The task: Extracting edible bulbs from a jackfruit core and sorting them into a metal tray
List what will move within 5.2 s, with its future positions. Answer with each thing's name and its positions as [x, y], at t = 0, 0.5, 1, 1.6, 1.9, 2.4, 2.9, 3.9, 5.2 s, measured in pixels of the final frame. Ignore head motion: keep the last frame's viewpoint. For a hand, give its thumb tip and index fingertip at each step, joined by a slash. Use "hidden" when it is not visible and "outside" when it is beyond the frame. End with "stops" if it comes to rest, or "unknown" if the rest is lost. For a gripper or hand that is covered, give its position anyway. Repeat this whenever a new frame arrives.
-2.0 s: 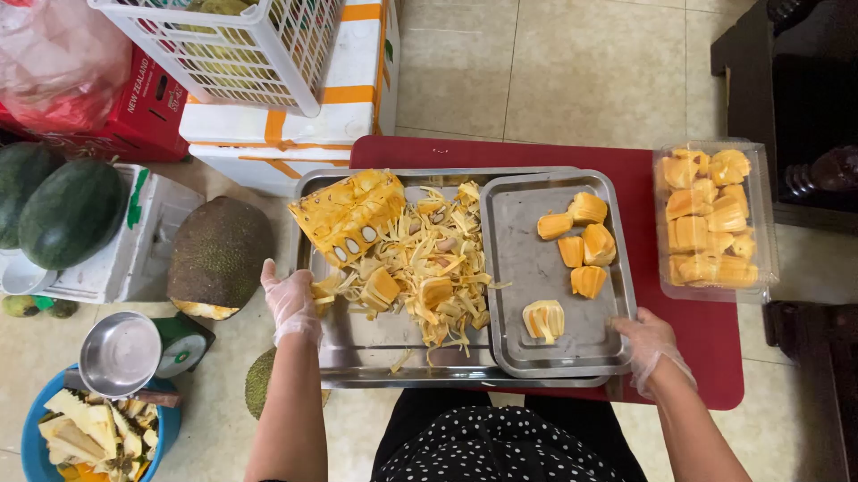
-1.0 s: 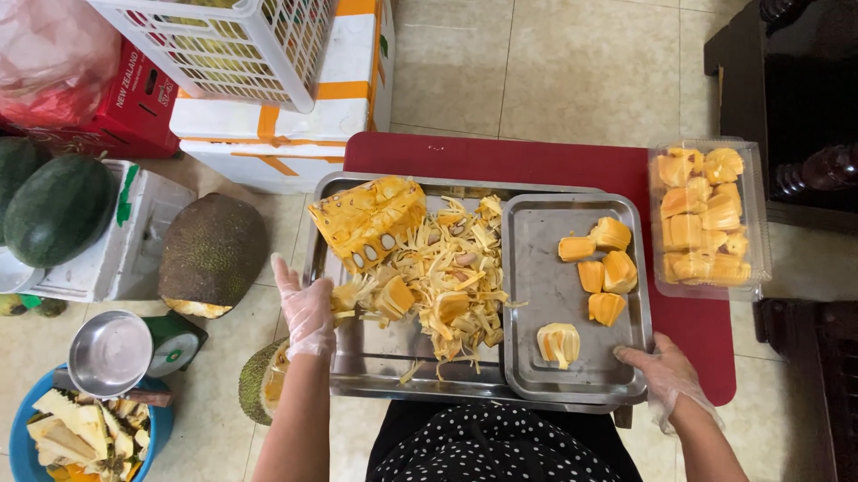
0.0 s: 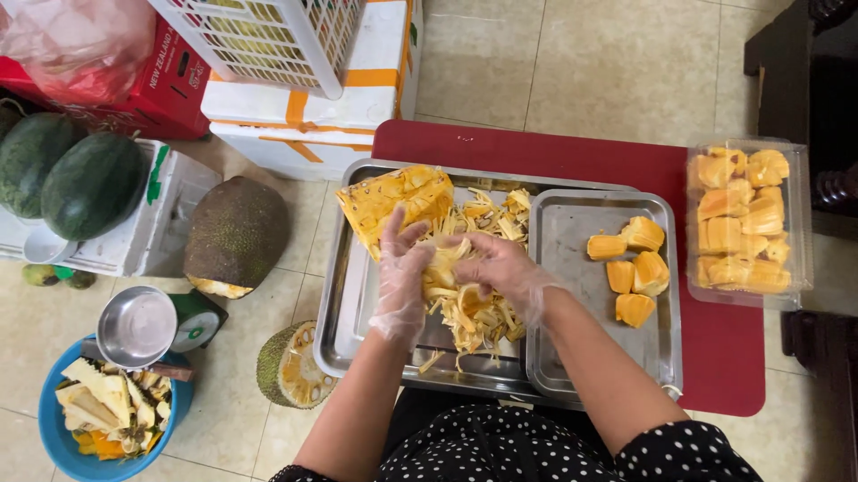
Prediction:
jackfruit bulb with pale fibers: [444, 265] [443, 253] [441, 240] [424, 220] [412, 210] [429, 223] [431, 233] [421, 235] [442, 244]
left hand: [430, 250]/[400, 214] [443, 255]/[435, 219] [429, 233]/[422, 216] [403, 203]/[420, 210] [369, 207]/[406, 208] [394, 211]/[408, 224] [407, 221]/[417, 223] [413, 231]/[410, 218] [458, 248]/[445, 215]
right hand: [451, 270]/[448, 240] [459, 245]/[455, 233] [478, 261]/[473, 240] [456, 270]/[463, 266] [465, 278]/[478, 278] [449, 253]/[445, 242] [445, 266]/[443, 255] [433, 268]/[462, 245] [460, 249]/[459, 241]

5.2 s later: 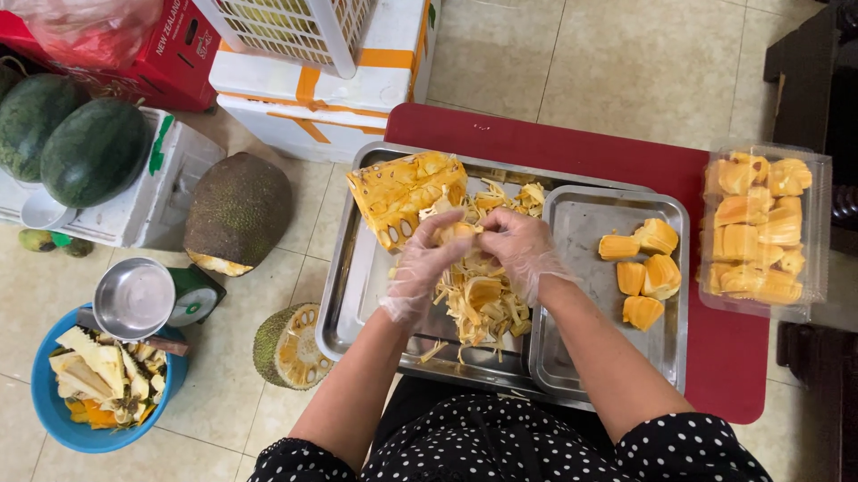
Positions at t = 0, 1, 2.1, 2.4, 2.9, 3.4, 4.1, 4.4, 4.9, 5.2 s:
jackfruit bulb with pale fibers: [457, 234] [471, 237] [475, 214] [490, 215] [496, 223] [500, 229] [488, 243] [485, 250] [469, 255] [472, 260]
left hand: [475, 239]/[463, 205] [467, 222]/[454, 217] [460, 205]/[458, 192] [478, 215]/[472, 200] [495, 212]/[483, 208] [506, 220]/[487, 214] [490, 229]/[474, 224] [479, 236]/[472, 233] [466, 233]/[459, 234] [479, 239]/[472, 236]
right hand: [475, 240]/[474, 232] [500, 244]/[500, 230] [506, 238]/[511, 227] [511, 233]/[527, 199] [516, 232]/[523, 231] [520, 236]/[520, 234] [520, 235]/[525, 238] [514, 213]/[517, 222] [531, 218]/[520, 195] [489, 252]/[486, 247]

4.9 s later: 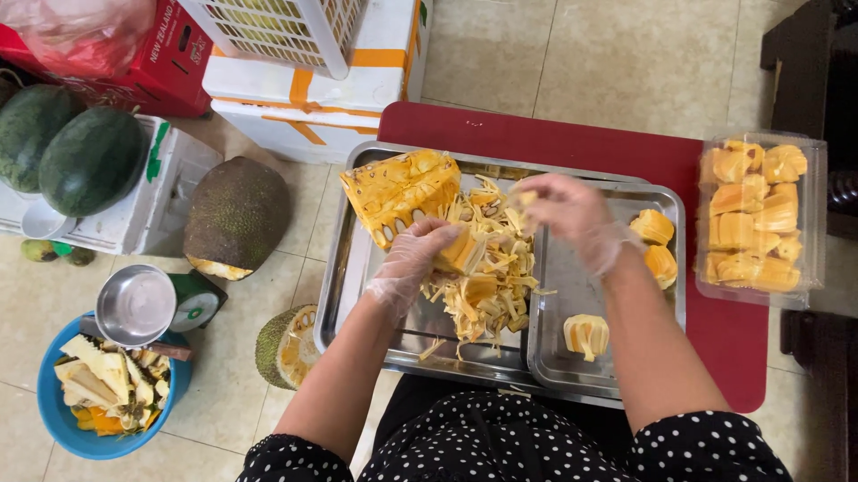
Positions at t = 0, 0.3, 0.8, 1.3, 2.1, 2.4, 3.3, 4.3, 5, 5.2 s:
jackfruit bulb with pale fibers: [463, 250] [466, 255] [470, 251] [459, 236] [469, 230] [471, 229] [458, 242] [464, 252] stops
left hand: [458, 229]/[452, 230] [472, 234]/[466, 232] [478, 240]/[468, 227] [436, 222]/[437, 219] [451, 222]/[448, 213] [460, 223]/[451, 209] [446, 216]/[452, 218] [489, 282]/[473, 210] [491, 286]/[465, 209] [488, 296]/[470, 213]
right hand: [522, 211]/[511, 189] [483, 247]/[480, 242] [488, 241]/[484, 236] [500, 238]/[497, 223] [484, 249]/[481, 192] [493, 238]/[487, 201] [495, 247]/[481, 236] [498, 251]/[486, 248] [478, 254]/[476, 246] [482, 259]/[483, 253]

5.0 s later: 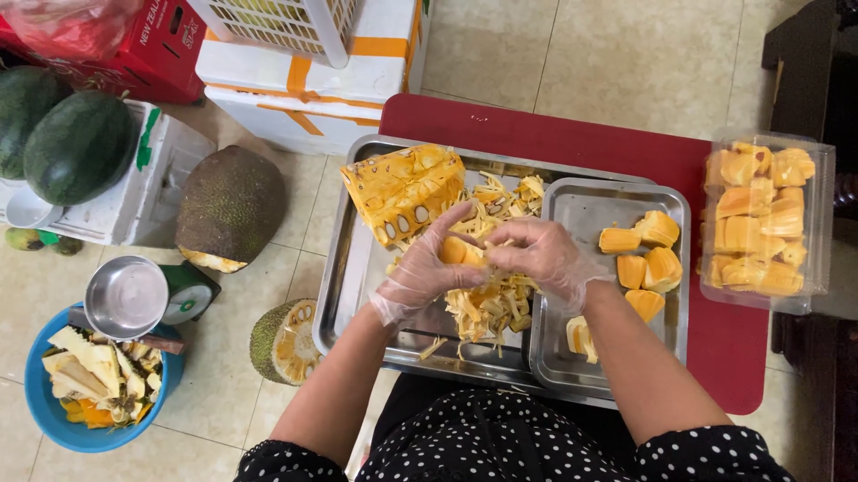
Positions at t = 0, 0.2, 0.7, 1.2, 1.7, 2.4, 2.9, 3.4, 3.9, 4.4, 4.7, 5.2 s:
jackfruit bulb with pale fibers: [463, 254] [466, 257] [469, 267] [472, 262] [475, 266] [468, 252] [476, 251] [479, 263] [469, 270] [465, 283] [469, 271] [461, 259]
left hand: [499, 289]/[472, 208] [496, 299]/[477, 212] [498, 312]/[489, 218] [505, 295]/[489, 225] [512, 294]/[504, 233] [485, 258]/[469, 220] [472, 244]/[480, 214] [477, 244]/[491, 228] [469, 242]/[473, 241] [476, 267]/[464, 228] [473, 272]/[454, 210] [453, 253]/[463, 215]
right hand: [485, 255]/[483, 247] [488, 259]/[489, 253] [494, 279]/[492, 276] [495, 264]/[495, 254] [490, 274]/[491, 267] [511, 250]/[511, 240] [517, 248]/[510, 223] [520, 245]/[518, 236] [503, 220]/[489, 230] [477, 273]/[477, 267] [483, 272]/[481, 262] [495, 245]/[496, 232]

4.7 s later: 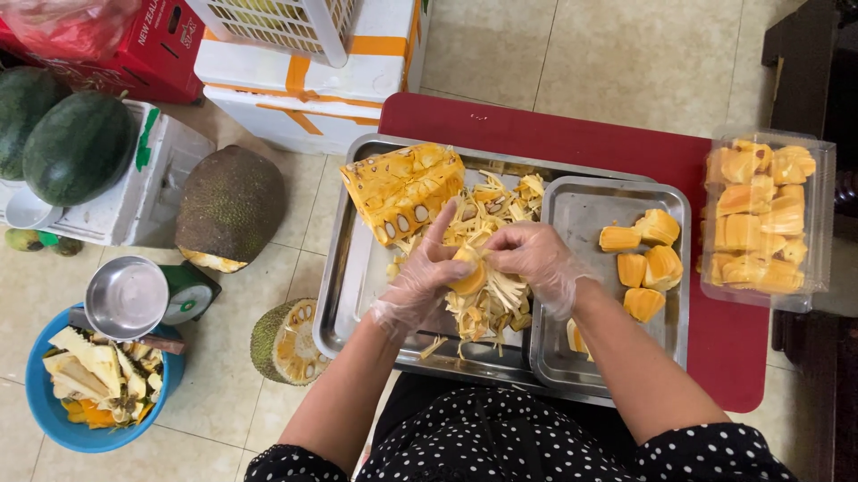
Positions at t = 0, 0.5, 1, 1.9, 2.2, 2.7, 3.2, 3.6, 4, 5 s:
jackfruit bulb with pale fibers: [468, 270] [460, 258] [469, 255] [431, 228] [439, 233] [448, 235] [451, 236] [450, 242] [452, 244] [429, 240]
left hand: [472, 271]/[452, 209] [452, 252]/[462, 214] [489, 274]/[482, 215] [423, 205]/[439, 203] [417, 210]/[451, 213] [433, 216]/[450, 211] [436, 212]/[449, 216] [434, 228]/[467, 234] [442, 225]/[460, 232] [412, 225]/[435, 226]
right hand: [481, 271]/[480, 261] [494, 244]/[495, 231] [484, 265]/[479, 249] [499, 261]/[493, 249] [465, 247]/[480, 242] [456, 249]/[474, 251] [468, 242]/[479, 248] [466, 248]/[481, 252] [469, 251]/[479, 256] [488, 252]/[493, 223]

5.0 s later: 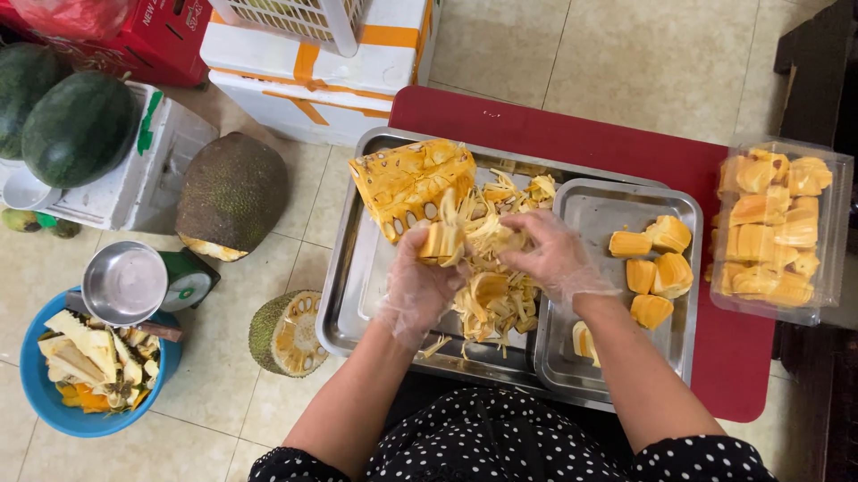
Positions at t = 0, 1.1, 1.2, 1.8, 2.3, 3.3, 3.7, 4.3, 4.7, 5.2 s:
jackfruit bulb with pale fibers: [441, 241] [450, 251] [449, 254] [440, 253] [461, 268] [459, 253] [466, 270] [466, 279] [473, 263] [477, 267]
left hand: [425, 225]/[448, 226] [438, 236]/[453, 229] [433, 237]/[451, 230] [423, 236]/[455, 237] [455, 245]/[469, 253] [444, 232]/[471, 231] [446, 229]/[471, 258] [452, 228]/[498, 265] [464, 245]/[485, 210] [465, 256]/[488, 235]
right hand: [500, 254]/[506, 225] [493, 243]/[498, 249] [500, 237]/[507, 243] [497, 254]/[485, 240] [507, 255]/[486, 199] [512, 266]/[517, 277] [501, 258]/[508, 263] [499, 271]/[498, 267] [532, 263]/[531, 267] [511, 272]/[513, 271]

